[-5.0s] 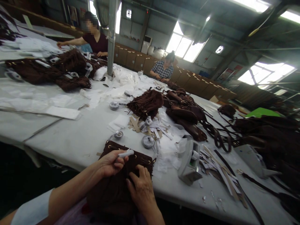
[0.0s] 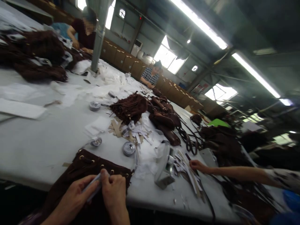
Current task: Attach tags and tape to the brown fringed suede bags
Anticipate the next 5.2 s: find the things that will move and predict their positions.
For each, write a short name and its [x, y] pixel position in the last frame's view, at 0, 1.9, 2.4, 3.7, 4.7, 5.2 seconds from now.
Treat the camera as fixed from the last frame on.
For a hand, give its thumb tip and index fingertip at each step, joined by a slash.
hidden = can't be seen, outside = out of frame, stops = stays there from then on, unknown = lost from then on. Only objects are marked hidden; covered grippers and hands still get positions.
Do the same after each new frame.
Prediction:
white tissue-wrapped tassel: [95, 183] hidden [103, 170] [103, 172] hidden hidden
right hand: [106, 169]/[105, 189] [101, 190]/[105, 180] [115, 182]/[115, 175] [105, 172]/[101, 181] outside outside

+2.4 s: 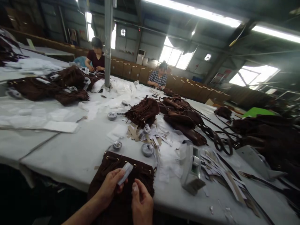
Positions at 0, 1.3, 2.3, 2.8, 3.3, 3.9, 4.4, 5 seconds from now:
white tissue-wrapped tassel: [125, 173] [126, 175] hidden hidden [122, 178] [123, 175] stops
left hand: [126, 170]/[126, 176] [124, 182]/[123, 182] unknown
right hand: [137, 185]/[136, 179] [127, 175]/[124, 184] outside unknown

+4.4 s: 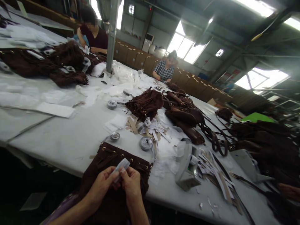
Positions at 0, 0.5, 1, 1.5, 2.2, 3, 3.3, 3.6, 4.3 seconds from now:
piece of clear tape: hidden hidden hidden [198, 176] [192, 190] [124, 177] [121, 173] hidden hidden
left hand: [120, 170]/[122, 172] [121, 173]/[121, 173] [120, 174]/[120, 176] stops
right hand: [121, 166]/[119, 171] [120, 167]/[118, 174] [130, 168]/[129, 167] [200, 173]/[196, 178] [194, 186]/[190, 189] [124, 175]/[122, 180] [121, 172]/[120, 180] [121, 171]/[125, 185] [128, 171]/[128, 170]

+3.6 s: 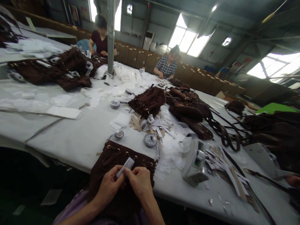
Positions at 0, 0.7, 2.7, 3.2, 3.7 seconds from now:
white tissue-wrapped tassel: [126, 167] [128, 168] [135, 170] stops
small coiled wrapped strap: [119, 134] [119, 134] [119, 134] [122, 134] [122, 144]
large coiled wrapped strap: [150, 140] [150, 140] [150, 140] [155, 141] [139, 151]
right hand: [125, 168]/[130, 181] [133, 167]/[132, 167] [168, 150]/[164, 146] [148, 145]/[152, 139] [135, 161]/[134, 157]

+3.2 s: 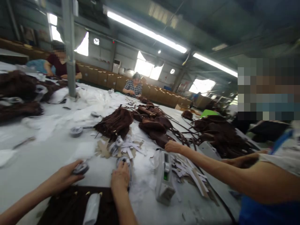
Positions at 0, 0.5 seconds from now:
brown fringed suede bag: [80, 208] outside
small coiled wrapped strap: [81, 168] [81, 182]
large coiled wrapped strap: [123, 164] [101, 184]
left hand: [86, 172]/[87, 163] [70, 212]/[92, 174]
right hand: [117, 171]/[120, 162] [95, 200]/[94, 196]

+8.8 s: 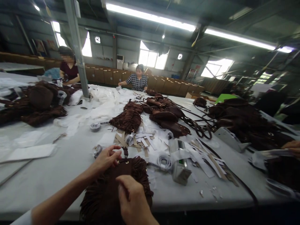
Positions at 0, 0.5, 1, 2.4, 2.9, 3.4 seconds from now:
brown fringed suede bag: [117, 191] [118, 188] [117, 192] [125, 168] [121, 175] [116, 184]
left hand: [120, 151]/[120, 151] [125, 152]/[123, 155] [123, 174]/[124, 182] [133, 152]/[128, 158] [107, 138]/[106, 136] unknown
right hand: [122, 186]/[116, 180] [125, 198]/[121, 205] [126, 175]/[122, 185] [121, 169]/[120, 176] unknown

